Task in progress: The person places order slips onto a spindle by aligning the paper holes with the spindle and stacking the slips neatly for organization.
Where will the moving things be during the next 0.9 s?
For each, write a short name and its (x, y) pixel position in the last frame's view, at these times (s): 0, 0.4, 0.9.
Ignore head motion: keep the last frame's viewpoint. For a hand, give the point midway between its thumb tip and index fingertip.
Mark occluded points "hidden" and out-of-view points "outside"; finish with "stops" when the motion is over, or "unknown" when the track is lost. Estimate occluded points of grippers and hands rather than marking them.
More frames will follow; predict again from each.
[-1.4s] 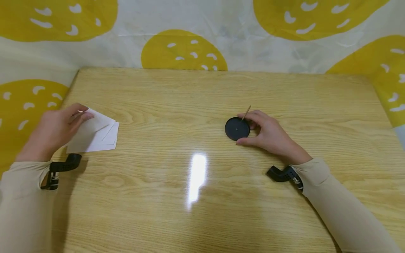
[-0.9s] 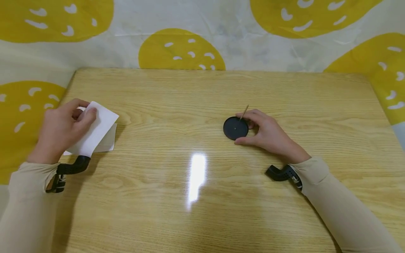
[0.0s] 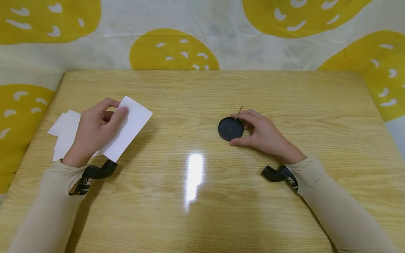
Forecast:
white paper order slip: (125, 129) (143, 124) (158, 118)
left hand: (127, 111) (142, 108) (158, 103)

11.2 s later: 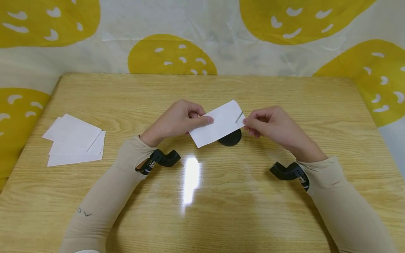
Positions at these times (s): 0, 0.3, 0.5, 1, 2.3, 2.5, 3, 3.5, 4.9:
white paper order slip: (217, 124) (217, 127) (216, 129) (215, 131) (214, 132) (214, 133) (213, 134) (212, 131) (212, 131)
left hand: (213, 123) (212, 126) (212, 128) (210, 130) (207, 130) (208, 130) (201, 127) (184, 126) (139, 112)
right hand: (249, 126) (248, 129) (247, 132) (244, 136) (245, 136) (245, 136) (238, 131) (232, 132) (234, 128)

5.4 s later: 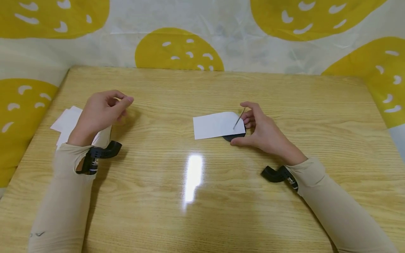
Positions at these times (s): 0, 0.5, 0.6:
left hand: (134, 102) (124, 101) (122, 101)

